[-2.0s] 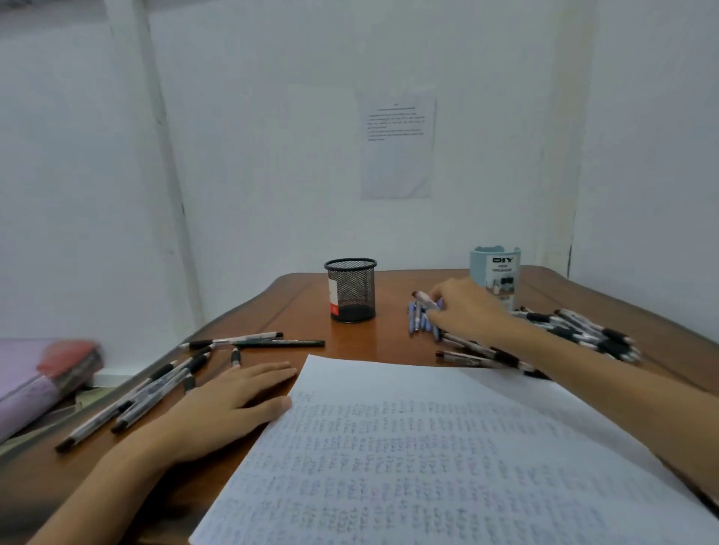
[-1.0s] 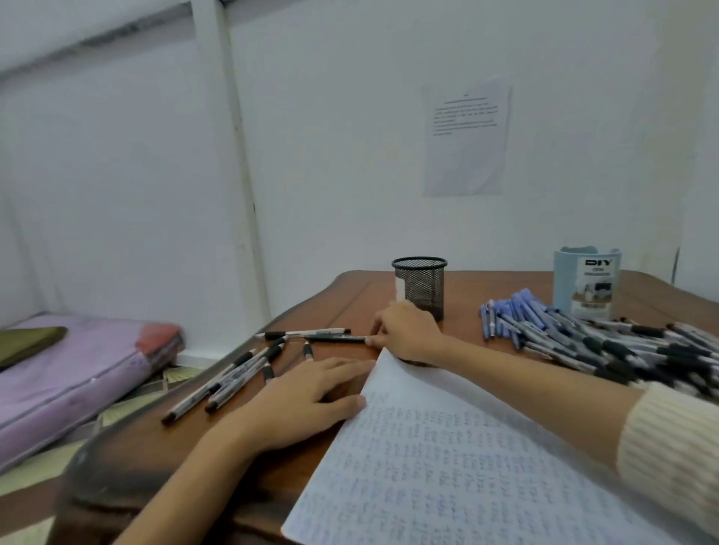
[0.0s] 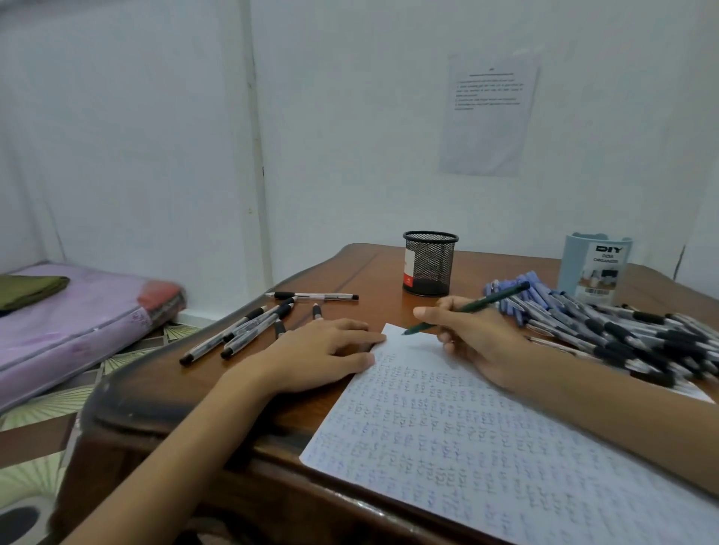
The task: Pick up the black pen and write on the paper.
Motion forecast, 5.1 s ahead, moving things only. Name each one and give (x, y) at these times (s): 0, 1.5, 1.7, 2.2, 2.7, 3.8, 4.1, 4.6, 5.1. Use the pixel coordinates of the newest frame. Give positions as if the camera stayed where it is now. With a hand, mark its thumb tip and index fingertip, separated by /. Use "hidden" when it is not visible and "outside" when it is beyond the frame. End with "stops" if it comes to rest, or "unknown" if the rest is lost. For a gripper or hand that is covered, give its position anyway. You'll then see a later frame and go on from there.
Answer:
dark green pen: (466, 308) (445, 301) (444, 300) (446, 302) (439, 296) outside outside outside outside
left hand: (377, 351)/(394, 332) (380, 352)/(397, 331) (380, 353)/(397, 330) (377, 353)/(394, 332) (346, 291)/(367, 298) outside outside outside outside
right hand: (411, 308)/(427, 313) (388, 319)/(414, 338) (392, 321)/(416, 338) (385, 317)/(411, 339) (405, 294)/(401, 290) outside outside outside outside

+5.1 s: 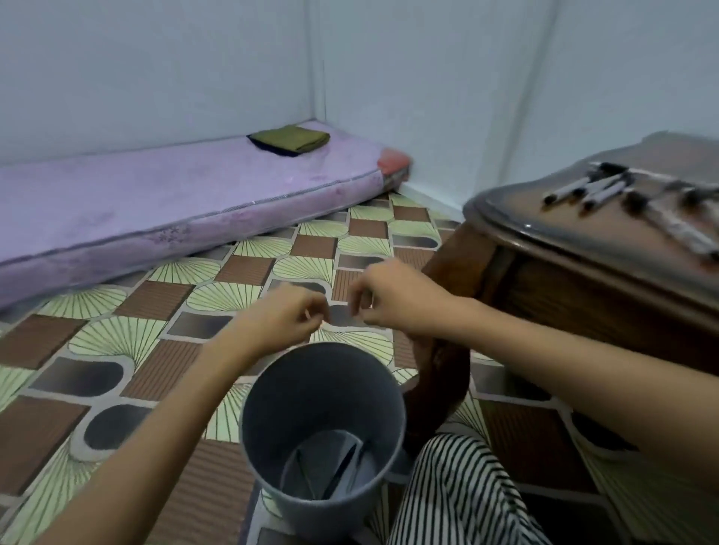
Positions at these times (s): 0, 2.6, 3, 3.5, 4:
clear pen with black grip: (703, 207) outside outside outside outside
left hand: (320, 314)/(330, 320) outside outside outside outside
right hand: (359, 308)/(348, 314) outside outside outside outside

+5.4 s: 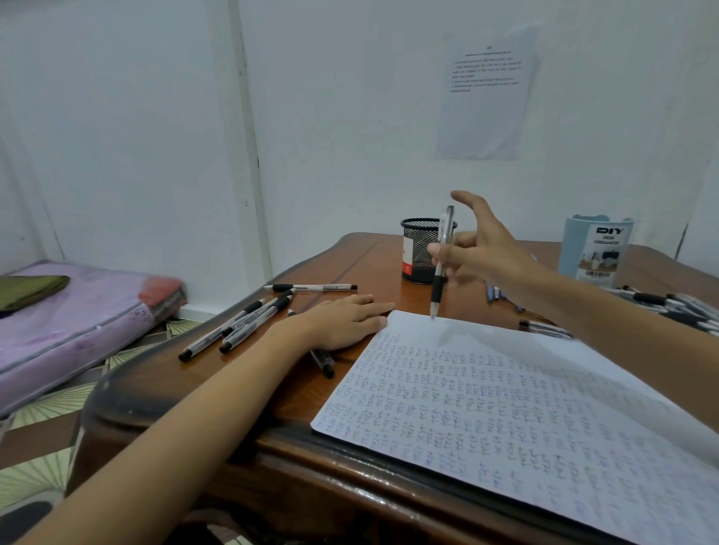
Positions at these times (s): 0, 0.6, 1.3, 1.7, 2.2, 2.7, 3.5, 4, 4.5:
clear pen with black grip: (442, 261) (466, 284) (444, 286) (446, 284) (448, 282) (456, 276) (436, 299) hidden hidden
left hand: (388, 317)/(395, 301) (388, 320)/(394, 302) (389, 319)/(394, 301) (389, 320)/(395, 302) (389, 319)/(394, 301) (388, 319)/(395, 301) (390, 319)/(395, 301) (390, 318)/(398, 299) (341, 284)/(348, 282)
right hand: (426, 248)/(442, 201) (399, 283)/(414, 299) (399, 303)/(421, 316) (403, 303)/(424, 313) (404, 300)/(425, 311) (402, 279)/(426, 302) (416, 279)/(404, 300) (584, 279)/(590, 277) (430, 290)/(424, 285)

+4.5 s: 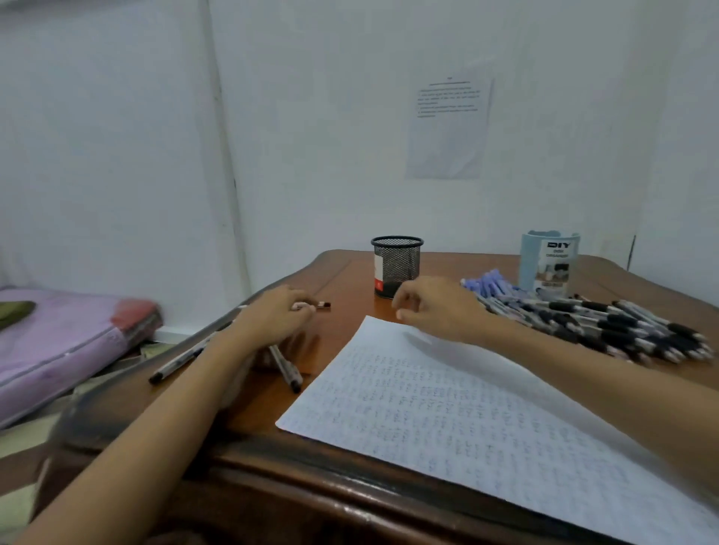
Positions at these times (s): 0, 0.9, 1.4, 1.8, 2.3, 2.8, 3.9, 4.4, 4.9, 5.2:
clear pen with black grip: (306, 306) (294, 301) (428, 290) (409, 304) (420, 303) (422, 281) (403, 294) (407, 291) (408, 288) (413, 285)
left hand: (312, 302)/(320, 300) (274, 317)/(280, 318) (356, 327)/(362, 315) (352, 331)/(365, 317) (352, 332)/(366, 318) (353, 331)/(360, 315) stops
right hand: (396, 306)/(391, 300) (322, 298)/(326, 295) (421, 241)/(418, 248) (398, 277)/(392, 257) (394, 282)/(395, 276) (412, 276)/(397, 286) (371, 309)/(388, 319) (375, 305)/(391, 316) (380, 303)/(394, 314) (380, 288)/(391, 308)

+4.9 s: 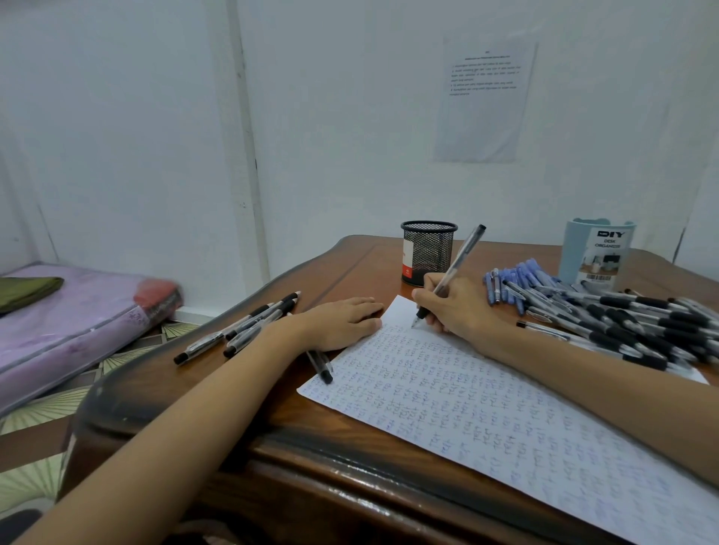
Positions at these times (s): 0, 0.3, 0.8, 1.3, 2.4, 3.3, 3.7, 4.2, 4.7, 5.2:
clear pen with black grip: (449, 275) (456, 271) (465, 296) (449, 289) hidden hidden hidden hidden hidden hidden
clear pen with black grip: (319, 364) (319, 364) (319, 364) (319, 364) (319, 364) (383, 263) (436, 266) (434, 263) (447, 267) (450, 282)
left hand: (383, 320)/(385, 302) (382, 320)/(386, 302) (383, 319)/(387, 301) (382, 320)/(386, 302) (373, 299)/(383, 287) (290, 298)/(309, 289) (381, 305)/(379, 299) (376, 315)/(388, 304) stops
right hand: (413, 290)/(429, 302) (414, 275)/(426, 296) (443, 280)/(440, 280) (436, 265)/(421, 281) (544, 254)/(551, 254) (376, 237)/(382, 226) (435, 214)/(443, 202) (438, 243)/(443, 252) (439, 241)/(419, 259) (387, 284)/(415, 302)

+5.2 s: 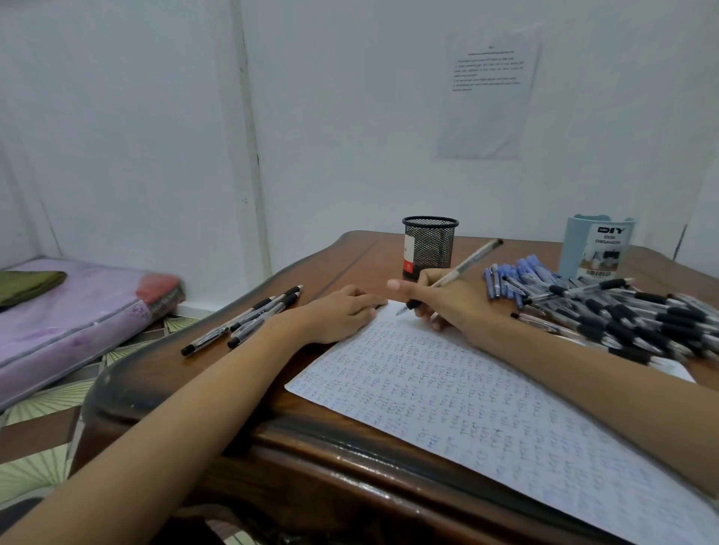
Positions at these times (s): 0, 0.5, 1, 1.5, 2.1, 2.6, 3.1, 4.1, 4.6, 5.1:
clear pen with black grip: (451, 276) (441, 276) (443, 276) (446, 274) (458, 263) (454, 289) (440, 304) hidden hidden hidden
clear pen with black grip: hidden hidden hidden hidden hidden hidden hidden hidden (230, 320) (308, 254)
left hand: (377, 310)/(389, 299) (377, 310)/(389, 299) (377, 309)/(389, 299) (377, 309)/(389, 299) (376, 309)/(388, 300) (376, 310)/(388, 299) (377, 309)/(389, 299) (301, 282)/(308, 277) (214, 303)/(230, 300) (237, 296)/(250, 293)
right hand: (388, 278)/(416, 296) (404, 296)/(425, 300) (406, 294)/(424, 301) (409, 291)/(424, 299) (412, 268)/(426, 268) (435, 267)/(420, 270) (410, 278)/(399, 290) (396, 290)/(385, 279) (253, 326)/(234, 308) (306, 261)/(312, 261)

